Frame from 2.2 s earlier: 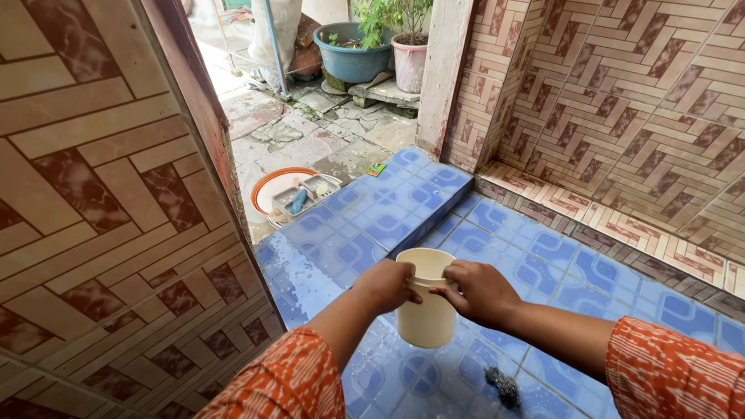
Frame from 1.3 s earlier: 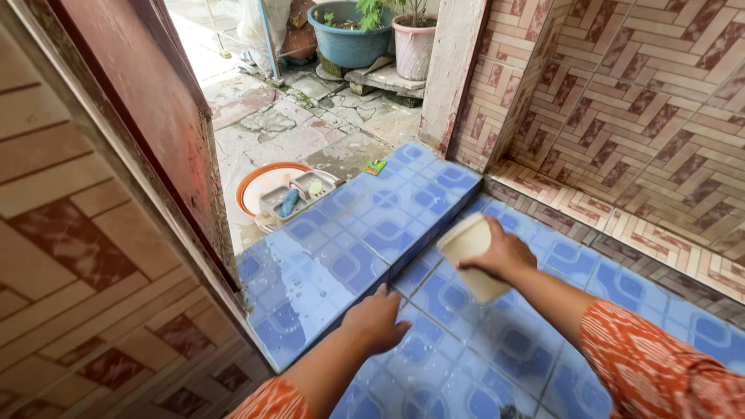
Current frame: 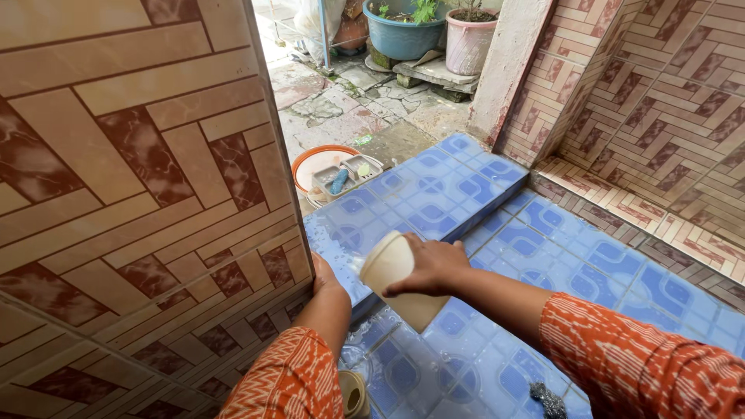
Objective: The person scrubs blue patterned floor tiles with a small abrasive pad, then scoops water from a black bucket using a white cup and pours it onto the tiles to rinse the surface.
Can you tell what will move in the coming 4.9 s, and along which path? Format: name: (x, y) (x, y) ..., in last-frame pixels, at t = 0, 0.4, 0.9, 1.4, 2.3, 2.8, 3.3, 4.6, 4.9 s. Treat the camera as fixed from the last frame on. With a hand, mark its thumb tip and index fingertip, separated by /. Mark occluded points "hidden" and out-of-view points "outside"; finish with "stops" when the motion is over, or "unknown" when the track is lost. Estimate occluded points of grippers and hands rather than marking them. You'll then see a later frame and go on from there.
white plastic cup: (403, 282) (446, 327) (537, 244) (490, 322) (279, 346) outside outside outside outside
left hand: (332, 290)/(327, 275) (341, 298)/(336, 291) (352, 324)/(347, 318) (369, 344)/(374, 315) outside outside outside outside outside
right hand: (394, 300)/(411, 235) (441, 347)/(467, 271) (516, 241)/(555, 206) (486, 338)/(511, 254) outside/(390, 366) outside/(299, 383) (329, 307)/(319, 274) outside outside

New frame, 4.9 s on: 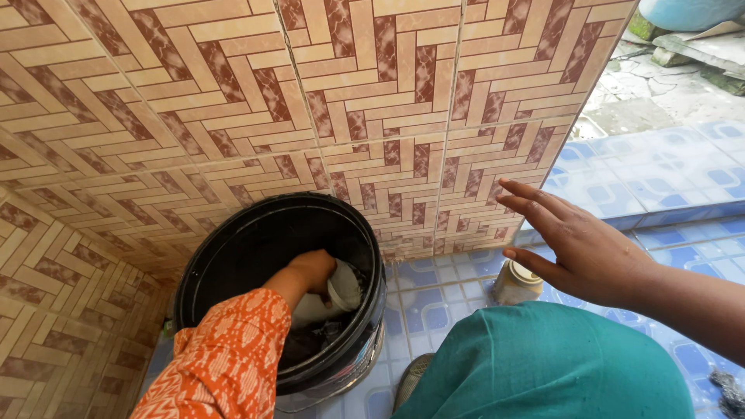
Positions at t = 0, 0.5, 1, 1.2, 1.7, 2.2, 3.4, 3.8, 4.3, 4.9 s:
white plastic cup: (327, 293) (315, 264) (347, 205) (401, 188) (633, 221) (702, 307) (663, 350) stops
left hand: (325, 307)/(324, 283) (315, 262)/(295, 242) (357, 207)/(332, 178) (407, 190)/(382, 161) (654, 228)/(618, 196) (710, 323)/(691, 288) (681, 296)/(666, 300) (672, 282)/(655, 287) (674, 291)/(654, 278) (635, 336)/(633, 314)
right hand: (503, 256)/(495, 195) (529, 259)/(515, 197) (574, 260)/(557, 201) (611, 262)/(598, 205) (691, 275)/(727, 221) (715, 341)/(700, 297) (646, 375)/(640, 375) (647, 362)/(637, 355) (686, 335)/(676, 301) (699, 351)/(704, 310)

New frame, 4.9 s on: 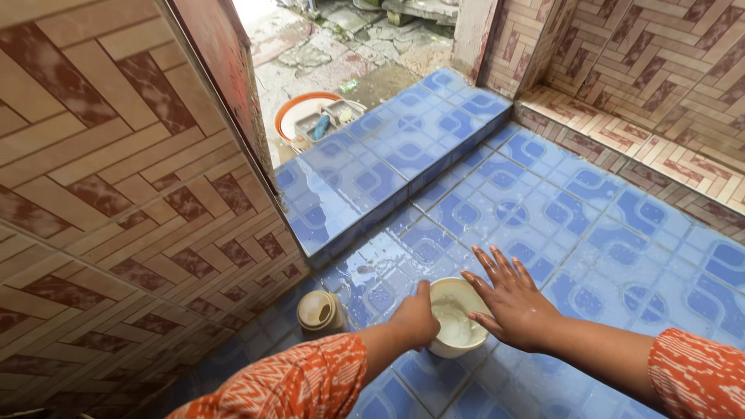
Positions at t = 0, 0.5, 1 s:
white plastic cup: (455, 318) (459, 287) (447, 272)
left hand: (431, 319)/(426, 292) (438, 280)/(444, 252) (408, 245)/(421, 230)
right hand: (472, 316)/(464, 270) (472, 287)/(471, 270) (469, 290)/(467, 284)

